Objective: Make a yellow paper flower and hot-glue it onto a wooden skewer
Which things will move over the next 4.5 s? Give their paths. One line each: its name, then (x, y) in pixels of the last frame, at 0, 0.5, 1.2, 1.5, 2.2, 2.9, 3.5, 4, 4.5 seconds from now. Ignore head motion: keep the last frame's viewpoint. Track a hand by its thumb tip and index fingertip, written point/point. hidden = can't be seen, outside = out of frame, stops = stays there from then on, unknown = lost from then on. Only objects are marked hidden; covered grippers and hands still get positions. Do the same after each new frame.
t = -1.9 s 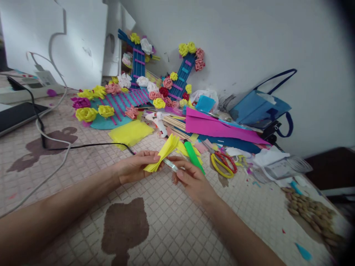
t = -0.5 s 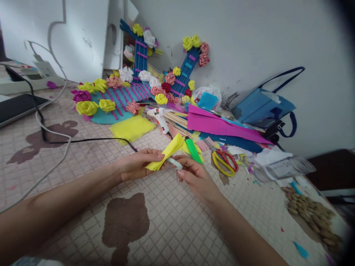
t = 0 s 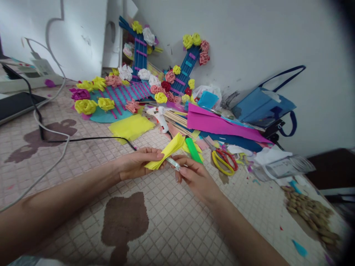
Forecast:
left hand: (165, 157)/(165, 159) (166, 157)/(165, 159) (168, 161)/(166, 164) (165, 157)/(164, 158) (167, 159)/(166, 163) (169, 162)/(164, 166) (166, 157)/(165, 159) (167, 155)/(168, 156) (167, 157)/(170, 157)
right hand: (180, 170)/(176, 167) (180, 170)/(175, 165) (177, 171)/(173, 170) (179, 171)/(173, 166) (179, 171)/(176, 170) (178, 172)/(173, 171) (178, 172)/(172, 167) (181, 168)/(175, 162) (181, 164)/(179, 158)

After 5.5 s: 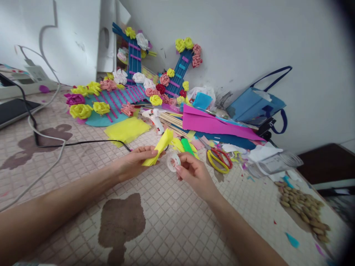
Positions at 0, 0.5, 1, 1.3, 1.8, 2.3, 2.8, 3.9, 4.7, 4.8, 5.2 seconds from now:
folded yellow paper: (159, 149) (162, 157) (166, 164) (165, 161) (166, 163) (163, 159) (162, 157) stops
small roll of clear tape: (174, 162) (169, 167) (168, 172) (167, 172) (167, 172) (167, 169) (167, 168) (167, 169) (168, 169) (169, 170) (166, 168)
left hand: (161, 154)/(162, 154) (161, 160)/(160, 162) (164, 168)/(164, 170) (164, 166)/(164, 169) (166, 167)/(165, 170) (164, 163)/(164, 166) (162, 160)/(161, 164) (163, 161)/(161, 164) (164, 162)/(162, 166) (164, 163)/(162, 166) (162, 160)/(161, 163)
right hand: (176, 167)/(176, 169) (169, 177)/(164, 169) (168, 177)/(166, 179) (169, 178)/(166, 179) (169, 176)/(165, 179) (169, 175)/(161, 176) (169, 175)/(161, 175) (170, 176)/(163, 177) (173, 179)/(166, 179) (175, 178)/(168, 179) (171, 174)/(162, 174)

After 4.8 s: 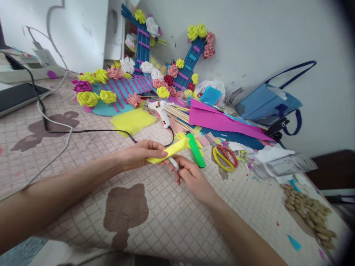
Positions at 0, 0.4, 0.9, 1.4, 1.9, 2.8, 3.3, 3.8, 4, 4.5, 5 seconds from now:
folded yellow paper: (169, 151) (167, 149) (168, 152) (166, 147) (169, 151) (167, 144) (170, 146) (172, 147) (172, 147) (172, 152) (167, 147)
small roll of clear tape: (174, 163) (171, 161) (172, 164) (170, 159) (172, 161) (170, 153) (172, 154) (173, 155) stops
left hand: (170, 156)/(167, 159) (167, 152)/(166, 156) (169, 156)/(166, 159) (168, 151)/(165, 154) (170, 156)/(167, 158) (168, 148)/(165, 151) (171, 151)/(169, 151) (172, 152)/(171, 152) (171, 152)/(170, 153) (171, 156)/(169, 158) (169, 151)/(165, 154)
right hand: (179, 172)/(172, 172) (176, 167)/(167, 167) (175, 173)/(168, 172) (176, 168)/(171, 160) (175, 170)/(170, 166) (181, 161)/(180, 163) (180, 160)/(177, 161) (179, 159)/(176, 161) (179, 159)/(175, 162) (181, 159)/(178, 161) (178, 160)/(172, 154)

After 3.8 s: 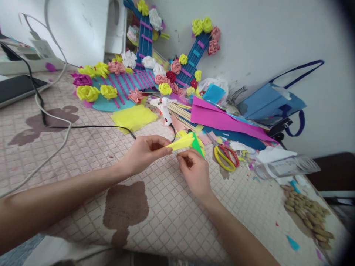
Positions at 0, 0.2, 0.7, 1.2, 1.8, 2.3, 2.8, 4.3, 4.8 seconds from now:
folded yellow paper: (174, 146) (174, 145) (173, 150) (168, 145) (171, 149) (170, 149) (171, 149) (170, 149) (172, 153)
small roll of clear tape: (175, 153) (174, 153) (174, 154) (173, 155) (173, 159) (173, 159) (173, 159) (172, 160) (173, 163)
left hand: (174, 151)/(172, 151) (173, 150)/(172, 151) (173, 155)/(170, 156) (171, 149)/(166, 152) (173, 153)/(168, 158) stops
right hand: (180, 157)/(177, 159) (180, 158)/(176, 160) (182, 158)/(179, 160) (179, 159)/(173, 152) (178, 166)/(174, 161) (177, 165)/(172, 158) (177, 165)/(172, 161) (175, 168)/(171, 162) (178, 166)/(172, 164)

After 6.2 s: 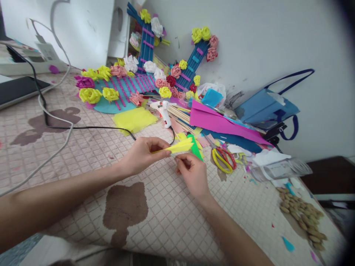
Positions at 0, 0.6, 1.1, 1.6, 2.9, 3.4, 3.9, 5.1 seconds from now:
small roll of clear tape: (173, 156) (174, 157) (172, 155) hidden (174, 157) (165, 164) (169, 166) hidden
left hand: (173, 154)/(171, 153) (172, 154)/(170, 157) (170, 152)/(168, 156) (172, 157)/(170, 159) (168, 148)/(166, 147) (168, 153)/(166, 155) (169, 158)/(171, 159) (169, 156)/(171, 158)
right hand: (178, 159)/(175, 160) (180, 163)/(179, 164) (179, 163)/(176, 163) (181, 162)/(178, 164) (189, 163)/(188, 167) (178, 165)/(175, 168) (175, 161)/(175, 166) (174, 166)/(169, 160)

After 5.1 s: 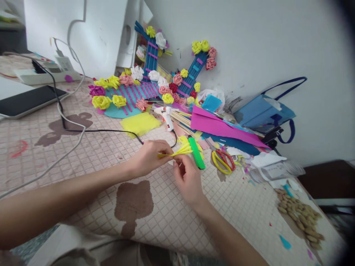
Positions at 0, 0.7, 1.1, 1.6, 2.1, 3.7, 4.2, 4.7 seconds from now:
folded yellow paper: (174, 154) (176, 156) (176, 156) (175, 153) (178, 159) (173, 166) stops
small roll of clear tape: hidden (173, 170) (174, 171) (172, 164) (176, 172) (170, 177) stops
left hand: (173, 156)/(174, 158) (176, 160)/(172, 161) (176, 159)/(173, 161) (175, 156)/(171, 158) (178, 163)/(174, 165) (179, 166)/(174, 170) unknown
right hand: (177, 165)/(172, 160) (183, 158)/(184, 149) (181, 159)/(182, 152) (176, 162)/(176, 153) (182, 158)/(180, 155) (176, 171)/(178, 160) (179, 169)/(172, 166) (181, 168)/(175, 166)

